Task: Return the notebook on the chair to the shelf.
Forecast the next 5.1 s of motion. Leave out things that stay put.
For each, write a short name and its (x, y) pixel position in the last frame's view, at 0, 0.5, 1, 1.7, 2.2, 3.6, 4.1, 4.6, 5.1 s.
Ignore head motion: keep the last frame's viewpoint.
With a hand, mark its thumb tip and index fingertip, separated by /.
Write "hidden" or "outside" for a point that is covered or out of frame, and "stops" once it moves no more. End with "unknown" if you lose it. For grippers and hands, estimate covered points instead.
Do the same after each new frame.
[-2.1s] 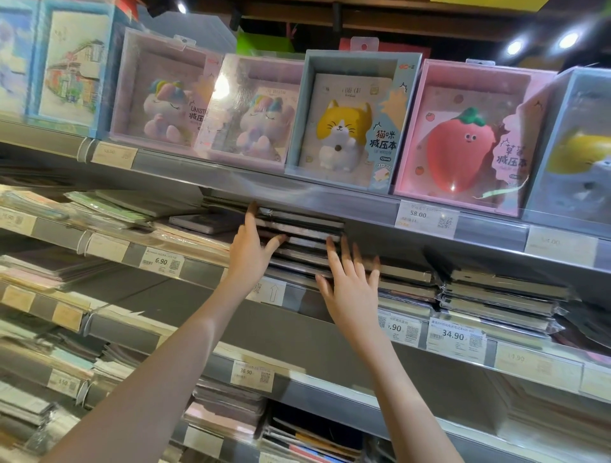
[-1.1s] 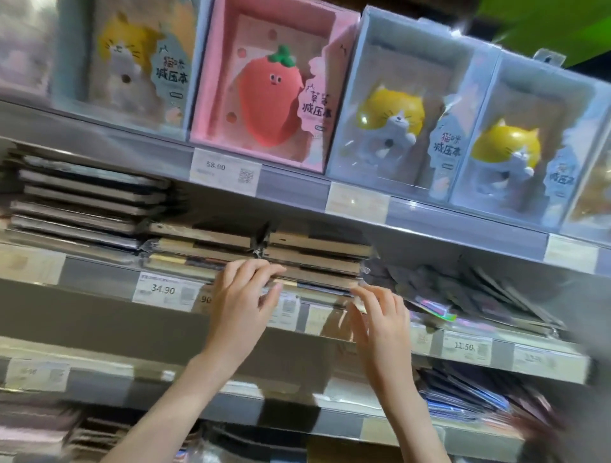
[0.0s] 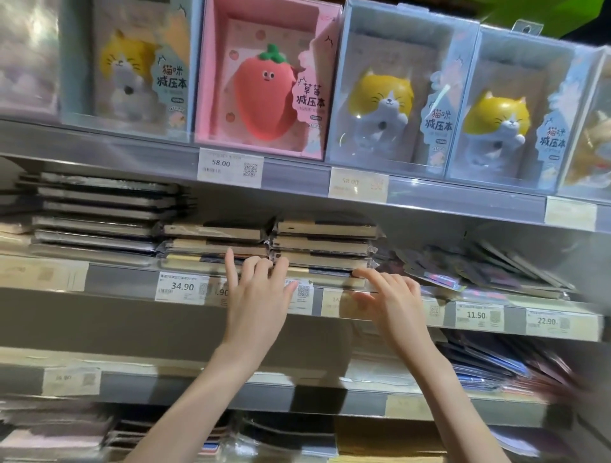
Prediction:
left hand: (290, 283)/(280, 268) (293, 282)/(287, 269) (293, 278)/(279, 251) (290, 282)/(279, 254) (294, 272)/(280, 240) (282, 237)/(284, 220) (279, 234)/(282, 223) (240, 259)/(242, 233) (159, 274)/(165, 254)
right hand: (355, 296)/(356, 275) (352, 289)/(361, 279) (348, 294)/(376, 250) (348, 293)/(366, 264) (346, 285)/(384, 219) (348, 252)/(371, 222) (357, 251)/(377, 215) (355, 253)/(379, 223) (287, 282)/(294, 260)

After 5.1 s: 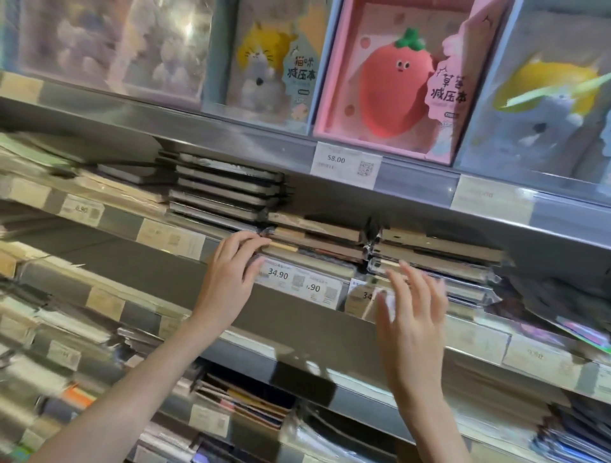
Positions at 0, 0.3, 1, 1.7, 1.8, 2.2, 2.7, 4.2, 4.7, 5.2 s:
short stack of wrapped tan notebooks: (313, 245) (297, 242) (280, 235) (291, 235) (289, 232) (286, 229) (292, 233) stops
left hand: (259, 257)/(266, 240) (262, 254)/(269, 239) (267, 243)/(276, 229) (268, 259)/(272, 243) (266, 257)/(271, 240) (261, 232)/(269, 222) (268, 225)/(270, 228) (267, 221)/(276, 212) (262, 226)/(272, 206) (181, 216)/(192, 200)
right hand: (382, 292)/(392, 269) (337, 292)/(350, 268) (321, 270)/(344, 250) (328, 279)/(341, 265) (326, 277)/(340, 261) (322, 272)/(350, 245) (323, 274)/(355, 244) (322, 274)/(356, 231) (319, 273)/(354, 225) (269, 269)/(277, 246)

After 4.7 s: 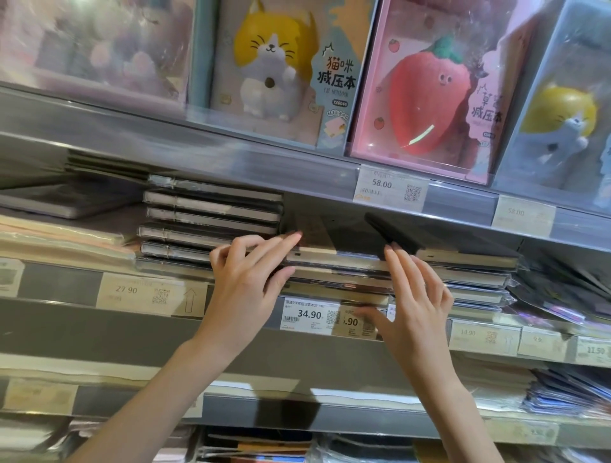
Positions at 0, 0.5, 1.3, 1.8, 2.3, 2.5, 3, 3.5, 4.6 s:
stack of black notebooks: (212, 221) (212, 221) (214, 234) stops
left hand: (293, 266)/(294, 237) (172, 266)/(179, 239) (150, 260)/(146, 241) (151, 259)/(141, 240) (128, 257)/(131, 258) (135, 250)/(137, 259) (133, 248)/(129, 260) (171, 267)/(145, 254) (161, 257)/(129, 260)
right hand: (355, 305)/(389, 249) (303, 314)/(308, 285) (258, 288)/(271, 275) (262, 312)/(266, 287) (264, 309)/(265, 279) (267, 310)/(267, 278) (261, 310)/(264, 278) (246, 308)/(262, 282) (282, 316)/(275, 280)

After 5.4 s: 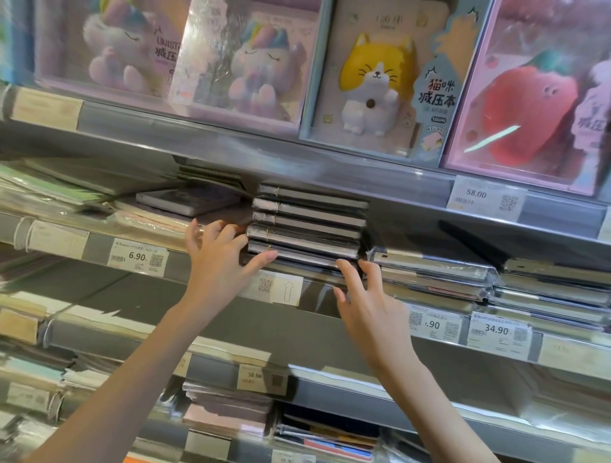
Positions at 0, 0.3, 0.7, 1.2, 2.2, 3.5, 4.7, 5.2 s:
left hand: (274, 249)/(242, 249) (271, 244)/(243, 254) (272, 245)/(238, 243) (276, 248)/(247, 238) (274, 235)/(244, 210) (277, 241)/(248, 218) (264, 204)/(247, 199) (267, 204)/(252, 188)
right hand: (336, 298)/(343, 266) (337, 286)/(340, 263) (358, 294)/(350, 270) (345, 276)/(350, 247) (343, 256)/(362, 218) (352, 278)/(362, 245) (371, 275)/(366, 232) (354, 237)/(377, 199)

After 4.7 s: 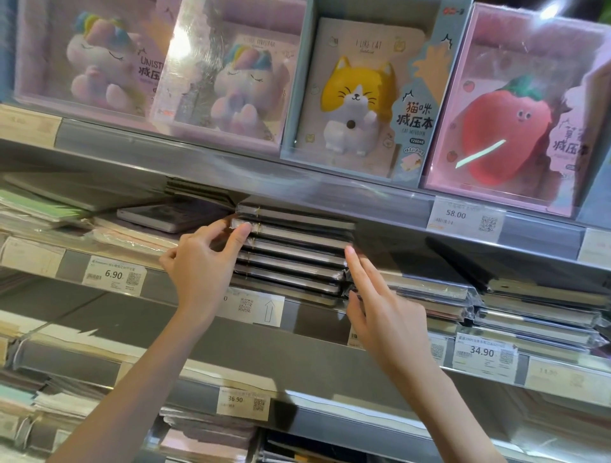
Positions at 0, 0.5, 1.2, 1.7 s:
left hand: (245, 223)/(229, 217) (248, 223)/(234, 206) (241, 228)/(224, 201) (243, 228)/(229, 202)
right hand: (353, 296)/(349, 251) (335, 257)/(360, 218) (342, 262)/(352, 211) (341, 272)/(354, 223)

